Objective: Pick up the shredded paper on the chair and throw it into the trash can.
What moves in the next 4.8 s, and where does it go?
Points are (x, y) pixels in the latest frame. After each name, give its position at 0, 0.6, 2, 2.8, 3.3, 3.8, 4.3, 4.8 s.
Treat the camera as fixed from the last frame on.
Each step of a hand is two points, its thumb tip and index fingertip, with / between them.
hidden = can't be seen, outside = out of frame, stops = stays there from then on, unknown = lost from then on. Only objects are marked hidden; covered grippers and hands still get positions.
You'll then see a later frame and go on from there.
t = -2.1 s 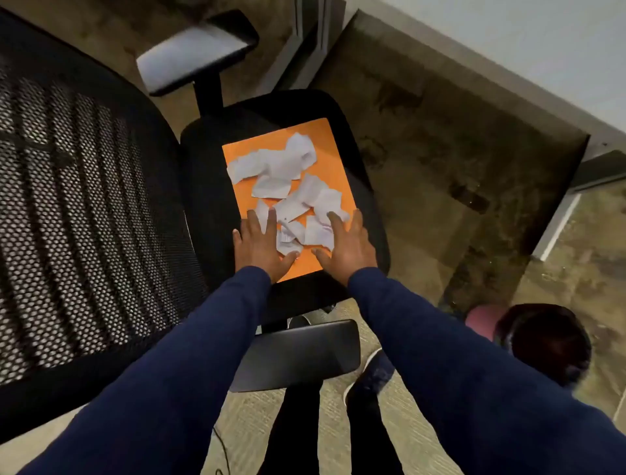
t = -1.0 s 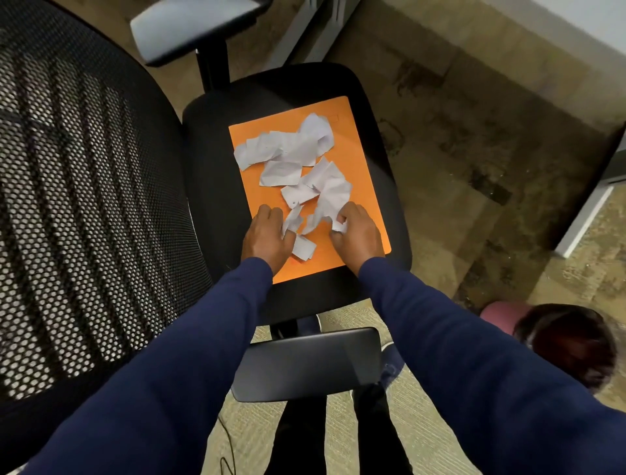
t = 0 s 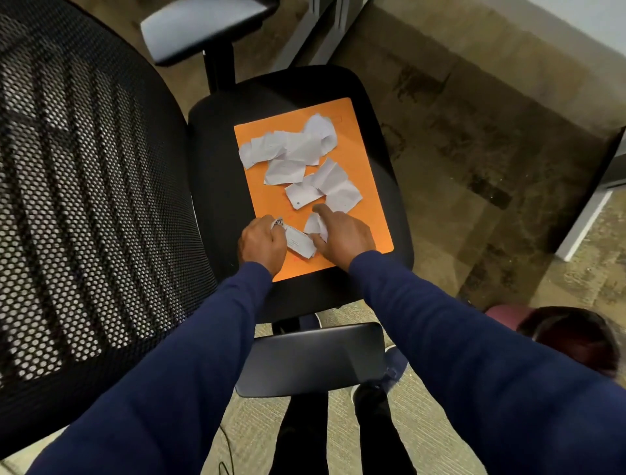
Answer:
bunch of white paper scraps: (288, 233) (284, 238) (463, 265) outside (589, 359) (586, 359) hidden hidden
bunch of white paper scraps: (317, 225) (317, 223) (491, 268) outside (612, 366) (600, 357) hidden hidden
left hand: (276, 223)/(274, 235) (291, 251)/(299, 219) (455, 257)/(460, 270) outside outside/(582, 342) (604, 344)/(583, 342) (594, 318)/(582, 323) (513, 249)/(503, 258)
right hand: (312, 231)/(316, 205) (310, 220)/(319, 217) (486, 259)/(477, 271) outside outside/(602, 362) outside/(609, 365) outside/(601, 350) (533, 254)/(517, 266)

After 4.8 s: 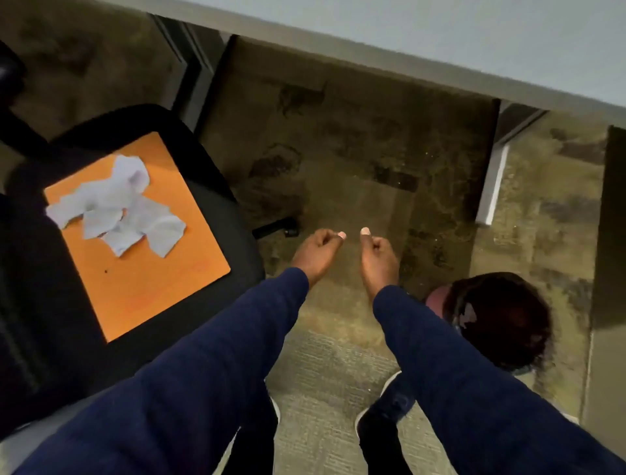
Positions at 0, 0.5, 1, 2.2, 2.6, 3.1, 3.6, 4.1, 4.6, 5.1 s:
bunch of white paper scraps: (110, 230) (110, 230) (90, 222) (109, 253) (137, 254) (256, 245) (409, 262) (497, 299) (501, 307) (503, 311)
bunch of white paper scraps: (156, 224) (156, 224) (137, 222) (163, 233) (199, 241) (312, 249) (462, 288) (520, 328) (520, 320) (515, 315)
left hand: (343, 232)/(340, 243) (197, 201)/(207, 212) (117, 236)/(99, 207) (86, 263)/(92, 251) (107, 255)/(104, 239) (262, 243)/(252, 239) (408, 262)/(409, 257) (500, 305)/(496, 293) (515, 319)/(497, 304) (516, 325)/(493, 299)
right hand: (367, 230)/(362, 247) (217, 194)/(227, 206) (122, 241)/(123, 195) (145, 228)/(162, 231) (191, 234)/(190, 242) (313, 241)/(309, 246) (467, 276)/(460, 284) (536, 320)/(517, 326) (538, 321)/(517, 329) (541, 322)/(517, 329)

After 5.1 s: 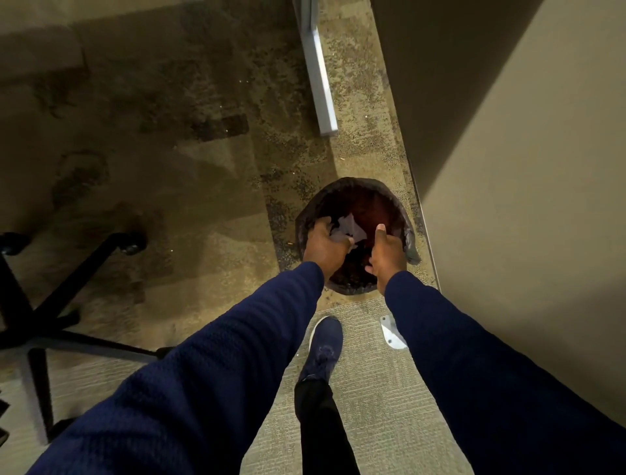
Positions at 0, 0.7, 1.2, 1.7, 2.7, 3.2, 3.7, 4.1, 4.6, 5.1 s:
left hand: (355, 241)/(331, 222) (262, 242)/(256, 227) (53, 280)/(46, 255) outside outside outside outside outside outside outside
right hand: (380, 224)/(371, 239) (291, 223)/(298, 244) (53, 262)/(72, 273) outside outside outside outside outside outside outside

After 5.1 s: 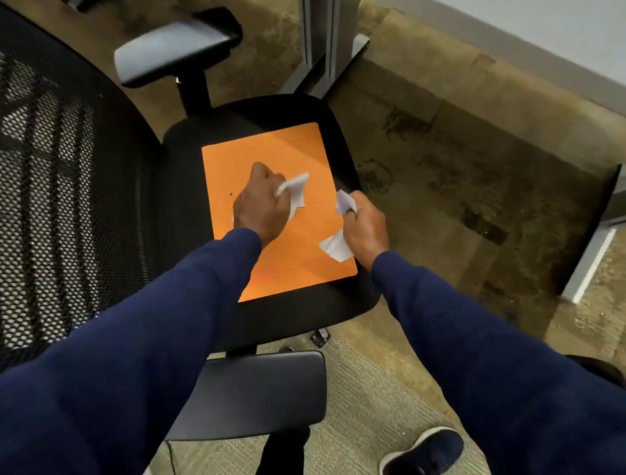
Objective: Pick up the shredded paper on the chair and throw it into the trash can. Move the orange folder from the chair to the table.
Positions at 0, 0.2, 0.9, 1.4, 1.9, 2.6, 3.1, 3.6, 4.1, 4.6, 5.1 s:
bunch of white paper scraps: (293, 190) (300, 206) (314, 204) (404, 222) (547, 297) outside (625, 415) (610, 421) hidden hidden hidden
bunch of white paper scraps: (340, 227) (344, 231) (351, 238) (432, 267) (552, 335) outside (624, 443) (603, 436) hidden hidden hidden
left hand: (281, 187)/(282, 192) (295, 207)/(295, 207) (299, 206)/(298, 208) (398, 226)/(391, 231) (537, 302)/(529, 303) outside/(625, 398) (622, 418)/(600, 407) outside/(601, 400) outside outside (524, 234)/(502, 236)
right hand: (354, 211)/(346, 214) (358, 216)/(351, 219) (364, 223)/(357, 224) (456, 261)/(449, 259) (582, 335)/(576, 329) outside outside outside/(619, 431) outside/(623, 432) outside/(618, 403) (530, 280)/(520, 281)

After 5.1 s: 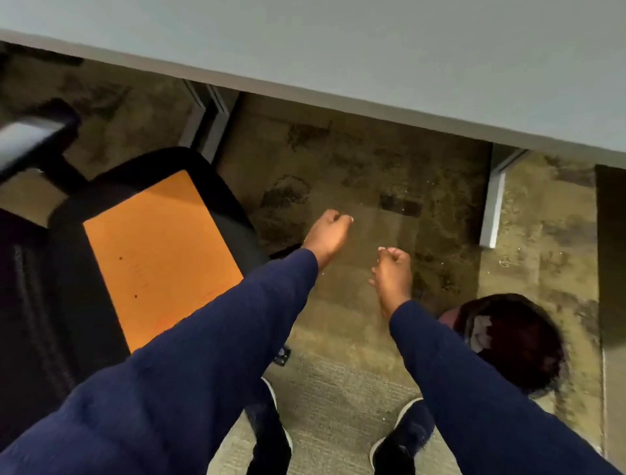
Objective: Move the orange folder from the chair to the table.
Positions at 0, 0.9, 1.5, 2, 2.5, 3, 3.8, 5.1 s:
orange folder: (164, 260) (197, 266) (272, 258) (320, 268) (340, 235) (382, 205) (465, 218) (508, 126)
left hand: (350, 216)/(345, 220) (116, 285)/(103, 297) (161, 272)/(169, 261) (198, 284)/(206, 273) (168, 235)/(183, 217) (221, 172)/(240, 153) (423, 187)/(432, 171) (523, 58)/(535, 43)
right hand: (381, 249)/(381, 251) (190, 263)/(215, 240) (291, 248)/(313, 249) (374, 284)/(374, 284) (404, 290)/(412, 286) (501, 249)/(502, 249) (492, 290)/(502, 275) outside

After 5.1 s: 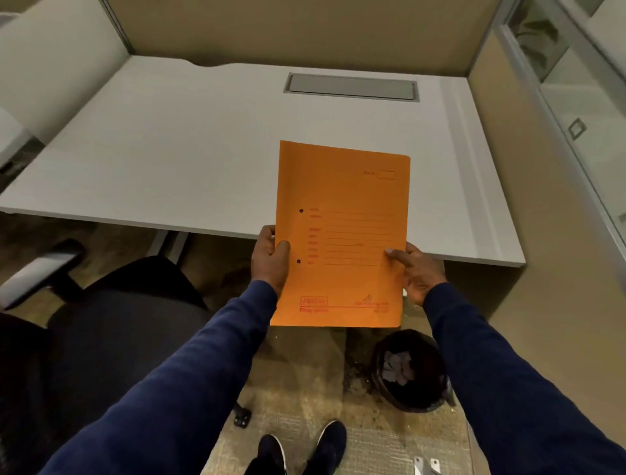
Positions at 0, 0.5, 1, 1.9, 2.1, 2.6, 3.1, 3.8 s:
orange folder: (341, 236) (377, 245) (382, 251) (368, 247) (373, 248) (348, 227) (310, 189) (293, 141)
left hand: (283, 241)/(286, 235) (328, 250)/(330, 244) (337, 253)/(340, 245) (323, 251)/(325, 245) (323, 249)/(326, 243) (294, 229)/(296, 221) (261, 187)/(261, 180) (249, 137)/(249, 135)
right hand: (384, 250)/(384, 244) (434, 258)/(438, 267) (417, 297)/(428, 308) (448, 309)/(446, 320) (432, 267)/(428, 274) (383, 244)/(385, 242) (345, 199)/(348, 202) (328, 149)/(328, 154)

